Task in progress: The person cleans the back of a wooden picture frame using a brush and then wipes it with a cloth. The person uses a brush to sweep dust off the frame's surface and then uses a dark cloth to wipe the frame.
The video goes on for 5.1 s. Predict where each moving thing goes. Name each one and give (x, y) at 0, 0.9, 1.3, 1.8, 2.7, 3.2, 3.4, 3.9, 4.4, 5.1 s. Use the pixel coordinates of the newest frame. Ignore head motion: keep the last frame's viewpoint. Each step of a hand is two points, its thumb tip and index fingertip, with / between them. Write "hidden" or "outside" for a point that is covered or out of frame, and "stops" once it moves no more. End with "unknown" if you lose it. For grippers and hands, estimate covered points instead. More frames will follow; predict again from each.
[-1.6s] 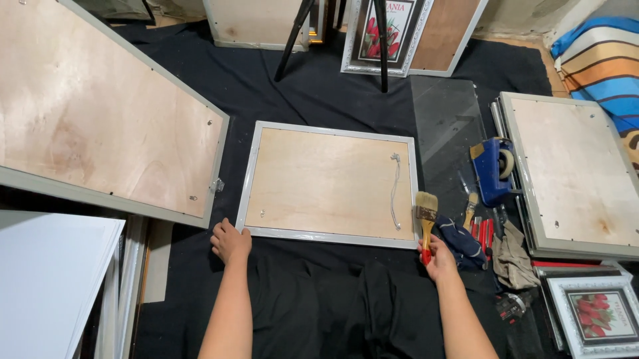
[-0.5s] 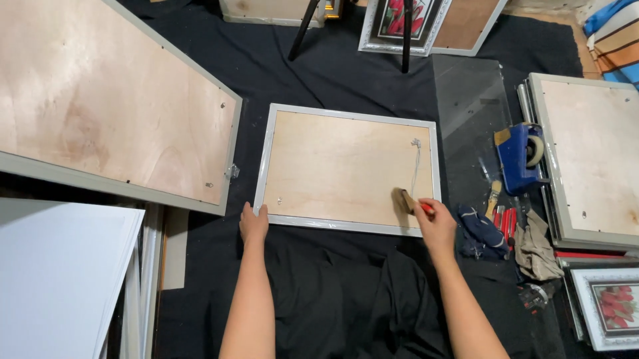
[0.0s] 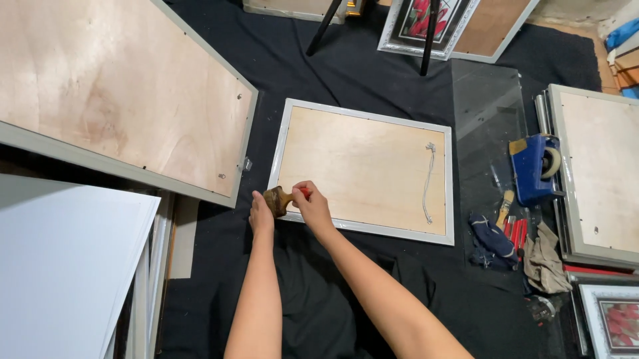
wide paintbrush with red-tipped wooden handle: (286, 198) (489, 226) (464, 228) (384, 196) (309, 110) (337, 109) (380, 119) (461, 124) (452, 172) (407, 208)
left hand: (252, 191)/(256, 197) (273, 196)/(261, 199) (270, 195)/(260, 200) (257, 190)/(260, 197) (286, 200)/(265, 178) (283, 205)/(270, 183) (283, 206)/(269, 184) (282, 205)/(268, 183) (282, 204)/(265, 186) (281, 206)/(257, 195)
right hand: (293, 189)/(292, 189) (494, 219)/(493, 220) (475, 227)/(477, 228) (399, 191)/(399, 188) (320, 98)/(318, 101) (350, 99)/(349, 104) (397, 110)/(395, 112) (470, 116)/(469, 122) (456, 169)/(455, 171) (416, 201)/(416, 202)

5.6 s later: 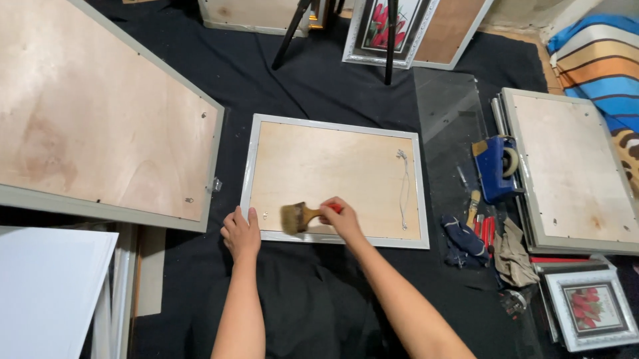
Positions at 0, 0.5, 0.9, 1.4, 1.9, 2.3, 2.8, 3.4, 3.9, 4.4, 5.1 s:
wide paintbrush with red-tipped wooden handle: (308, 214) (408, 197) (258, 169) (427, 175) (296, 145) (310, 124) (421, 133) (246, 125) (408, 165) (368, 188) (339, 215)
left hand: (250, 208)/(239, 209) (256, 205)/(244, 207) (254, 205)/(244, 207) (281, 222)/(245, 200) (284, 228)/(245, 204) (285, 229)/(244, 204) (285, 229)/(243, 205) (287, 228)/(245, 205) (285, 228)/(246, 204) (239, 204)/(229, 207) (219, 215)/(225, 215)
right hand: (320, 207)/(322, 204) (409, 191)/(411, 193) (271, 160)/(271, 160) (437, 164)/(435, 166) (295, 143)/(299, 141) (322, 116)/(321, 117) (425, 123)/(427, 127) (254, 115)/(258, 122) (420, 158)/(418, 159) (369, 181)/(371, 181) (348, 208)/(348, 205)

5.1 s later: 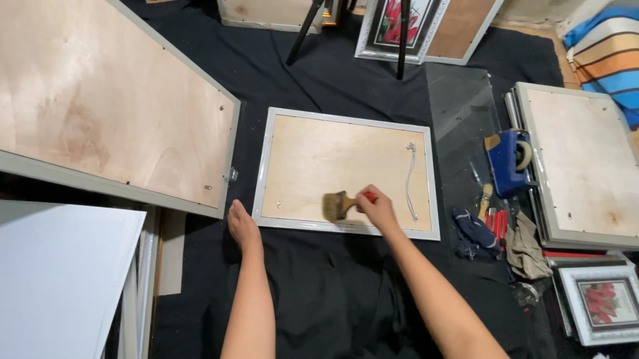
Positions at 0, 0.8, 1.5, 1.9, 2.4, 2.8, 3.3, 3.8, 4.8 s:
wide paintbrush with red-tipped wooden handle: (347, 203) (276, 207) (284, 120) (292, 167) (332, 118) (337, 187) (369, 122) (385, 204) (427, 221)
left hand: (232, 201)/(237, 203) (226, 202)/(237, 201) (238, 190)/(245, 193) (239, 190)/(246, 192) (245, 190)/(250, 196) (255, 191)/(252, 194) (317, 220)/(297, 192) (349, 207)/(337, 191) (366, 227)/(348, 194)
right hand: (357, 197)/(357, 195) (277, 208)/(280, 207) (285, 112)/(285, 108) (300, 178)/(297, 173) (334, 116)/(334, 110) (346, 196)/(342, 192) (371, 124)/(371, 119) (396, 208)/(392, 207) (432, 219)/(430, 218)

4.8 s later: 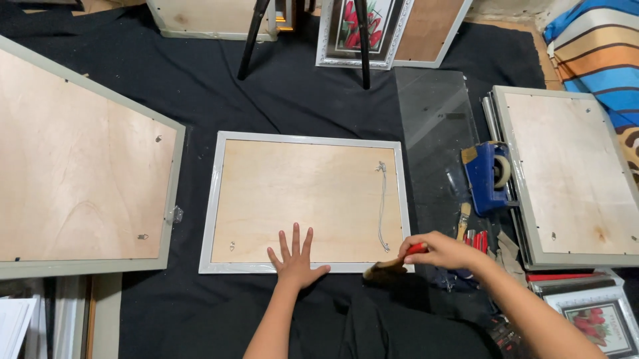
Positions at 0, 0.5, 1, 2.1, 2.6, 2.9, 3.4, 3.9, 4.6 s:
wide paintbrush with red-tipped wooden handle: (394, 263) (395, 141) (406, 232) (212, 255) (415, 229) (379, 220) (212, 201) (394, 176) (275, 144)
left hand: (331, 267)/(311, 229) (329, 273)/(310, 231) (331, 267)/(310, 231) (166, 265)/(183, 261) (185, 252)/(193, 255) (186, 249)/(190, 251) (202, 239)/(202, 243) stops
right hand: (400, 262)/(398, 259) (398, 150)/(396, 143) (411, 248)/(409, 240) (218, 242)/(221, 243) (424, 218)/(425, 219) (375, 211)/(380, 214) (217, 186)/(220, 190) (399, 164)/(401, 165) (272, 136)/(279, 137)

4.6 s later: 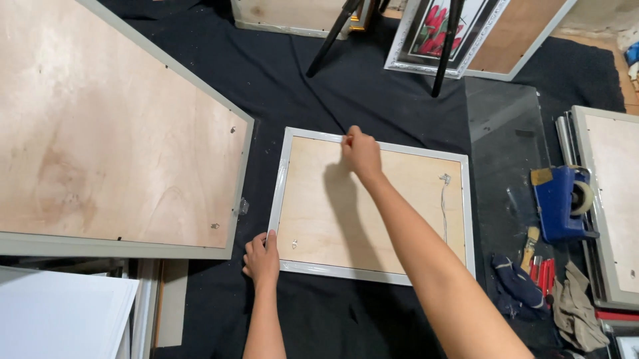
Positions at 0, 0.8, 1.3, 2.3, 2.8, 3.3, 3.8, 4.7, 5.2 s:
wide paintbrush with red-tipped wooden handle: (346, 147) (489, 156) (476, 217) (458, 281) (493, 237) (500, 231) stops
dark navy cloth: (517, 286) (517, 286) (517, 286) (517, 286) (517, 286) (517, 286) (517, 286) (508, 285) (530, 290)
left hand: (270, 231)/(267, 236) (269, 229)/(262, 233) (276, 234)/(261, 232) (318, 264)/(309, 256) (309, 262)/(299, 257) (270, 248)/(263, 244) (273, 253)/(257, 244) (304, 262)/(282, 245) (326, 282)/(308, 249)
right hand: (345, 139)/(351, 140) (492, 147)/(495, 149) (474, 225)/(472, 218) (448, 301)/(446, 295) (480, 257)/(478, 248) (468, 254)/(469, 251) (440, 265)/(446, 263) (529, 297)/(531, 288) (548, 299)/(544, 294)

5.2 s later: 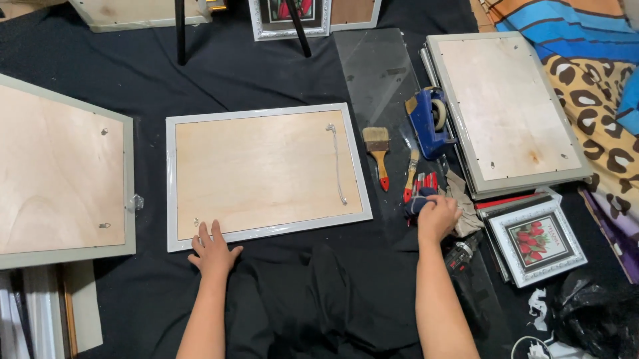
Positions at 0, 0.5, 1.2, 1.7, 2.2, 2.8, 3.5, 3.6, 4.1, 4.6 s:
dark navy cloth: (419, 203) (432, 220) (432, 220) (432, 220) (422, 217) (346, 224) (232, 244) (249, 240) (237, 246) (187, 255)
left hand: (240, 248)/(214, 223) (242, 240)/(215, 223) (237, 238)/(212, 225) (222, 235)/(203, 227) (225, 231)/(212, 223) (182, 233)/(172, 228) (217, 222)/(231, 217) (246, 234)/(250, 230) (232, 228)/(240, 231) (146, 248)/(149, 244)
right hand: (433, 206)/(429, 203) (390, 188)/(388, 179) (383, 197)/(394, 182) (358, 205)/(359, 197) (440, 210)/(435, 211) (335, 226)/(332, 220) (239, 236)/(234, 220) (258, 228)/(252, 215) (259, 245)/(244, 239) (200, 259)/(191, 254)

